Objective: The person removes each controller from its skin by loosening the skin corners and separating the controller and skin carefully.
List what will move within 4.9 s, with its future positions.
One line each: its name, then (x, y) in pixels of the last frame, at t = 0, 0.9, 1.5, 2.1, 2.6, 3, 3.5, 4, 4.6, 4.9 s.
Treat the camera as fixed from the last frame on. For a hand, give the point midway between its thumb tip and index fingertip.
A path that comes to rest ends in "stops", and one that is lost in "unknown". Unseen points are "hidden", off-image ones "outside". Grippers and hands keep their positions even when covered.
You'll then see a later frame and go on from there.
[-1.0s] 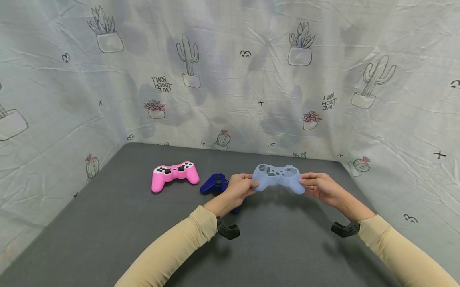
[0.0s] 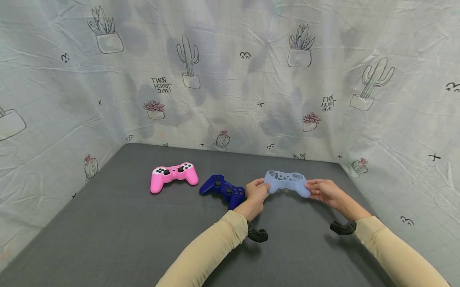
dark blue game controller: (224, 189) (224, 189) (224, 189) (224, 189) (224, 189) (221, 189) (223, 191) (227, 197) stops
left hand: (266, 183) (267, 186) (238, 184) (202, 179) (200, 178) (202, 180) (203, 183) (209, 189) stops
right hand: (304, 185) (307, 194) (309, 194) (280, 201) (264, 200) (255, 200) (249, 201) stops

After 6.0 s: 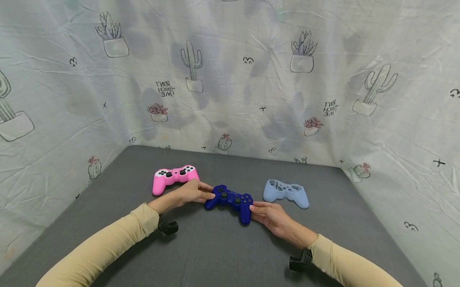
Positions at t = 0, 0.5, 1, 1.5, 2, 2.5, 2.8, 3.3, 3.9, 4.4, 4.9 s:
dark blue game controller: (231, 199) (232, 195) (235, 182) (235, 180) (234, 183) (234, 184) stops
left hand: (211, 195) (211, 191) (214, 181) (216, 179) (215, 181) (214, 183) stops
right hand: (250, 207) (252, 200) (255, 183) (253, 181) (252, 184) (251, 186) (251, 185) (251, 185) (251, 186) (254, 188) (257, 184)

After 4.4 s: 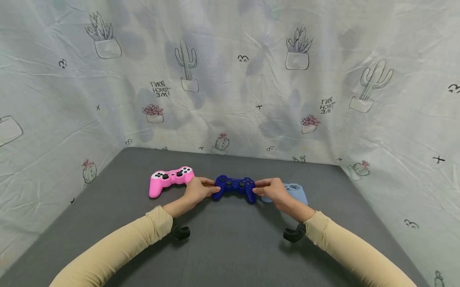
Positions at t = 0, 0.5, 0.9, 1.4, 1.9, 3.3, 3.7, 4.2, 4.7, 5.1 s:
left hand: (215, 188) (213, 187) (200, 188) (185, 187) (147, 181) (143, 187) (145, 188) (145, 191) (144, 193) (143, 195)
right hand: (252, 188) (255, 184) (257, 172) (247, 174) (215, 175) (187, 178) (189, 180) (188, 183) (187, 185) (187, 187)

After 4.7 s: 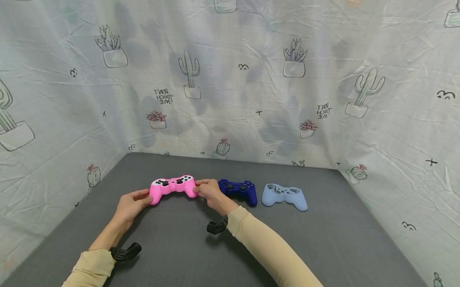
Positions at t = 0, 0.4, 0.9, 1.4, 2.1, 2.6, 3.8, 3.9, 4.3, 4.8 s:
white controller in pink skin: (172, 186) (172, 187) (177, 185) (194, 184) (224, 194) (236, 201) (236, 207) stops
left hand: (147, 196) (147, 198) (152, 194) (171, 194) (200, 200) (214, 205) (215, 203) (215, 203) (215, 203) (220, 202)
right hand: (190, 188) (189, 190) (195, 189) (214, 189) (242, 203) (255, 208) stops

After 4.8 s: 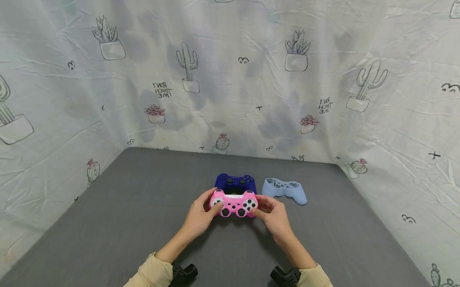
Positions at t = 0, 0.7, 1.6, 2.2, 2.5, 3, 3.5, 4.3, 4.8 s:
left hand: (218, 198) (223, 201) (227, 200) (229, 202) (229, 202) (229, 205) (228, 208) (228, 209) (227, 212)
right hand: (250, 204) (247, 202) (242, 206) (243, 205) (242, 206) (246, 199) (251, 199) (257, 199) (261, 205)

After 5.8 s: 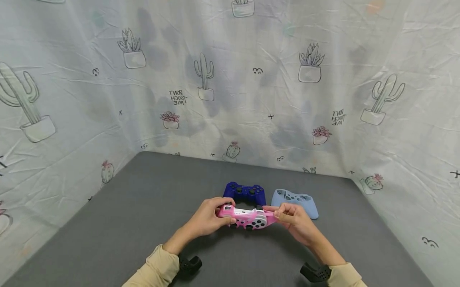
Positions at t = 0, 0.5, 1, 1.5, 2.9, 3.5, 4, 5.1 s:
left hand: (234, 216) (233, 215) (234, 210) (234, 209) (235, 210) (236, 204) (225, 200) (223, 209)
right hand: (275, 219) (271, 222) (264, 213) (260, 213) (250, 216) stops

